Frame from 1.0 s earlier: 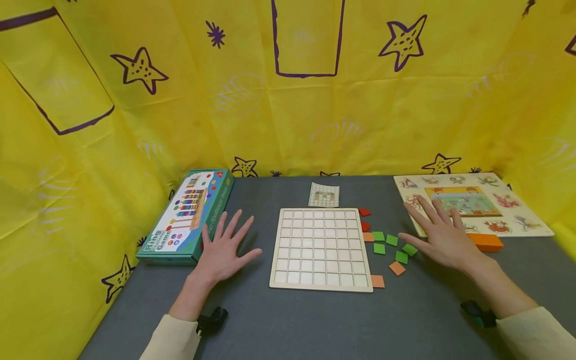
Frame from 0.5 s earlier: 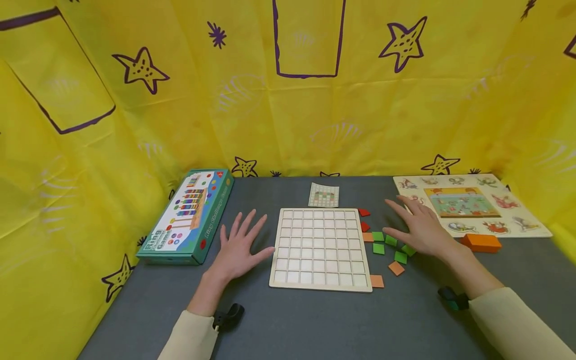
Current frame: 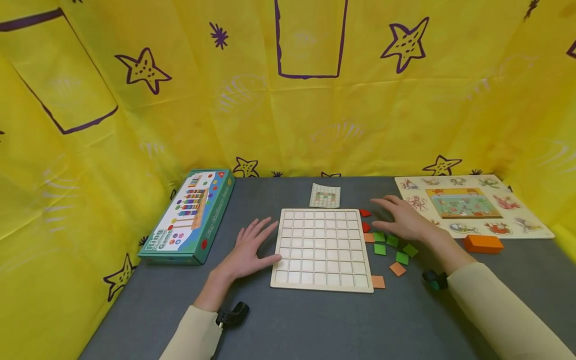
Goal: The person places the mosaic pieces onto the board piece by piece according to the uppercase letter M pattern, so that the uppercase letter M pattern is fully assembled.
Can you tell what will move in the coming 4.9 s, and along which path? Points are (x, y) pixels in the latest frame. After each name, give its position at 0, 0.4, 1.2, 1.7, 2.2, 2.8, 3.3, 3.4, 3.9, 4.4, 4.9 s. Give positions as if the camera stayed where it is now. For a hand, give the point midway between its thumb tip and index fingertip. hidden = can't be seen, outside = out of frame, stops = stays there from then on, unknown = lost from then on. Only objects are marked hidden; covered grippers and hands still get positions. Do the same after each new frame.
red quarter-circle tile: (365, 227) (365, 227) (366, 226) (369, 224) (356, 221) (340, 218) (321, 227) (317, 227) (301, 227) (296, 233) (298, 233)
right hand: (370, 214) (363, 223) (362, 230) (365, 229) (360, 224) (334, 225) (316, 230) (312, 230) (296, 230) (292, 234) (299, 229)

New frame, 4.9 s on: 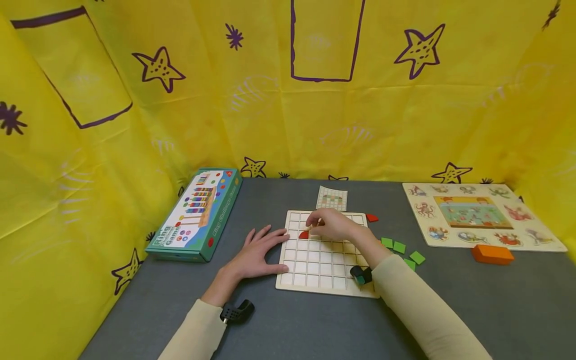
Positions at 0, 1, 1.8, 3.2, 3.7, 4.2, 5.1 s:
green square tile: (387, 243) (387, 243) (387, 243) (386, 240) (373, 239) (350, 236) (317, 233)
right hand: (306, 231) (363, 232) (383, 244) (382, 239) (368, 238) (345, 233) (312, 231)

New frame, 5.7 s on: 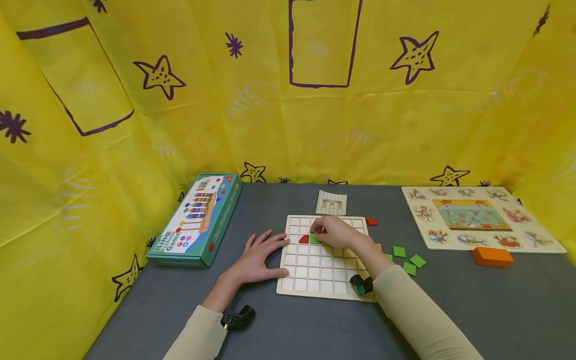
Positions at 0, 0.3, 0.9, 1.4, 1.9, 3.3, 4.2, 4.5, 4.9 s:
orange square tile: (378, 247) (378, 247) (378, 247) (378, 247) (375, 248) (357, 238) (328, 237) stops
right hand: (310, 238) (315, 236) (343, 234) (363, 242) (368, 248) (352, 236) (323, 236) stops

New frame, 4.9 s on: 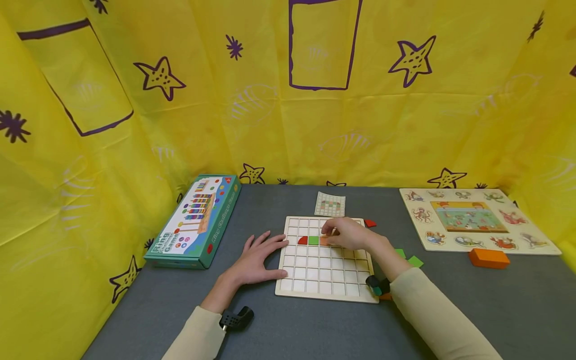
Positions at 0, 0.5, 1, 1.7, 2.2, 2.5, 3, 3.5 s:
green square tile: (385, 260) (385, 260) (385, 260) (385, 260) (384, 261) (383, 261) (377, 254) (358, 246)
right hand: (321, 241) (335, 234) (357, 241) (376, 260) (377, 265) (376, 264) (371, 254) (352, 245)

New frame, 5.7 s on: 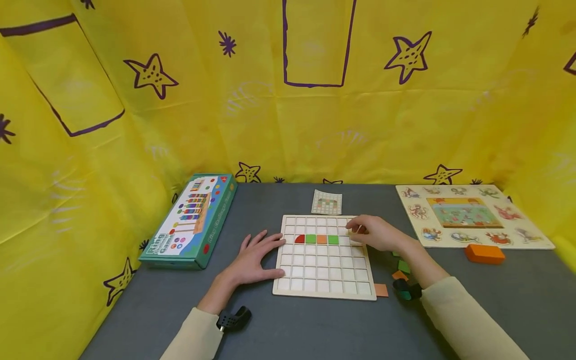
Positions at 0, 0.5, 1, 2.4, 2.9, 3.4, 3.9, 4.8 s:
red quarter-circle tile: (366, 220) (366, 220) (366, 220) (369, 224) (359, 231) (346, 234) (343, 239) (344, 240)
right hand: (346, 235) (367, 228) (370, 222) (365, 225) (357, 228) (342, 234) (339, 240) (369, 238)

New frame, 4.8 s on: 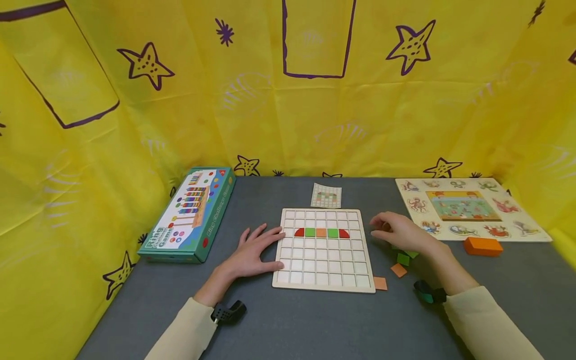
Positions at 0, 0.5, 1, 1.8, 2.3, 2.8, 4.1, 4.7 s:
green square tile: (396, 244) (396, 244) (396, 244) (387, 242) (359, 239) (333, 237) (298, 242) (299, 242)
right hand: (369, 232) (391, 240) (392, 247) (380, 241) (355, 238) (328, 236) (291, 240) (299, 237)

